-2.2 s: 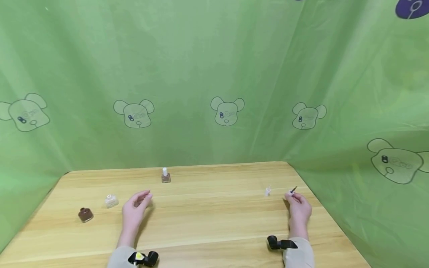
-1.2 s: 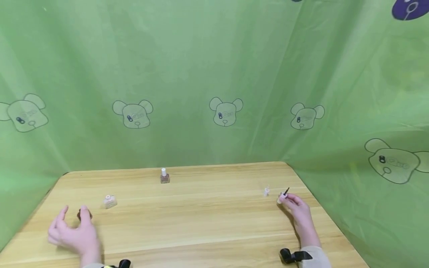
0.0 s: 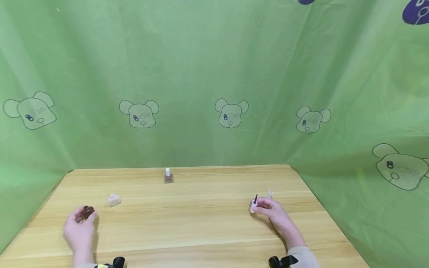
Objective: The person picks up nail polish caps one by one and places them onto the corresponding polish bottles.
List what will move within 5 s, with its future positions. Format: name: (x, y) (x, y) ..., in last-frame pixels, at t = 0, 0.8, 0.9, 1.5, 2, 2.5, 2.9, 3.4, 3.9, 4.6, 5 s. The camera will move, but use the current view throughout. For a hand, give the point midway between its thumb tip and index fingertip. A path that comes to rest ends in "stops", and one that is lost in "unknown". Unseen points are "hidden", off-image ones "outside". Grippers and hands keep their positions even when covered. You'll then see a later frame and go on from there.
dark red nail polish bottle: (88, 212) (93, 210) (94, 209) (108, 201) (129, 197) (149, 196) (165, 197) (178, 203) (181, 206) (183, 208) (186, 210)
tall white cap with dark brush: (253, 207) (241, 208) (240, 209) (237, 209) (233, 208) (229, 210) (228, 211) (226, 211) (220, 210) (216, 204) (214, 206)
left hand: (102, 207) (107, 207) (108, 206) (122, 198) (142, 195) (162, 194) (178, 196) (191, 201) (195, 204) (199, 206) (201, 209)
right hand: (262, 205) (250, 206) (249, 207) (245, 207) (242, 206) (238, 208) (237, 208) (235, 209) (228, 209) (223, 204) (221, 206)

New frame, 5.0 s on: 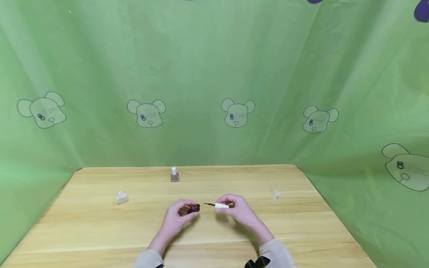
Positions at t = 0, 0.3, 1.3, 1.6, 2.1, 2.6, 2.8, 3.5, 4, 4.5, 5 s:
dark red nail polish bottle: (193, 209) (195, 210) (197, 213) (197, 214) (198, 216) (198, 217) (198, 217) stops
tall white cap with dark brush: (221, 205) (220, 207) (218, 210) (217, 211) (212, 213) (211, 215) (210, 214) (207, 209) stops
left hand: (208, 208) (209, 209) (212, 212) (211, 213) (214, 214) (214, 217) (213, 215) stops
right hand: (227, 205) (226, 207) (223, 211) (222, 211) (218, 213) (217, 216) (217, 213) (217, 206) (219, 208) (218, 203) (218, 203)

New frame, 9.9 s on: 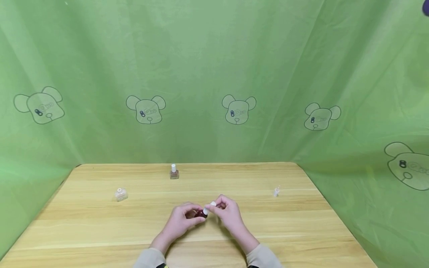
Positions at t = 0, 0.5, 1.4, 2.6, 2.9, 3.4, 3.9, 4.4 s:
dark red nail polish bottle: (201, 214) (200, 212) (201, 212) (201, 212) (201, 213) (201, 213) (199, 208) (203, 198)
tall white cap with dark brush: (209, 208) (208, 205) (208, 206) (208, 205) (208, 206) (207, 207) (204, 201) (206, 191)
left hand: (215, 213) (214, 211) (214, 211) (214, 210) (215, 212) (214, 211) (213, 206) (216, 196)
right hand: (220, 206) (218, 199) (220, 204) (218, 201) (219, 204) (219, 204) (223, 197) (236, 188)

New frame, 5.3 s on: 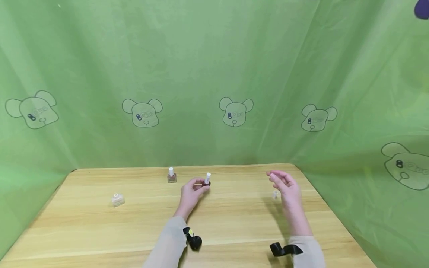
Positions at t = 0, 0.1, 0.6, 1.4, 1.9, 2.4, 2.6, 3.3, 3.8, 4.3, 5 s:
dark red nail polish bottle: (206, 185) (207, 184) (207, 178) stops
tall white cap with dark brush: (208, 178) (208, 176) (208, 172) (209, 168) stops
left hand: (218, 183) (218, 182) (219, 177) (220, 173) (220, 173) (220, 173) (220, 173) (218, 174) (215, 177) (209, 183) (192, 179)
right hand: (280, 172) (285, 172) (303, 174) (293, 186) (290, 189) (286, 190) stops

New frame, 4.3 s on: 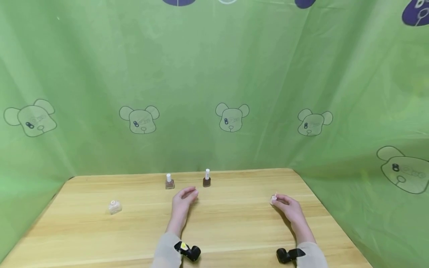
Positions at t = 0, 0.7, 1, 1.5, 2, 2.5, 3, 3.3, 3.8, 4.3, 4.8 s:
pale translucent nail polish bottle: (115, 207) (115, 207) (115, 207) (115, 207) (115, 207) (115, 207) (115, 207) (114, 206) (117, 206) (125, 203) (144, 198)
small white cap with pale brush: (273, 198) (273, 198) (273, 196) (268, 191) (257, 189) (246, 192) (237, 197) (233, 198) stops
left hand: (206, 188) (189, 185) (181, 181) (162, 175) (139, 179) (129, 190) (125, 199) (125, 202) (129, 202) (137, 199) (157, 194)
right hand: (282, 197) (282, 195) (282, 194) (277, 188) (266, 186) (255, 190) (246, 195) (243, 197) stops

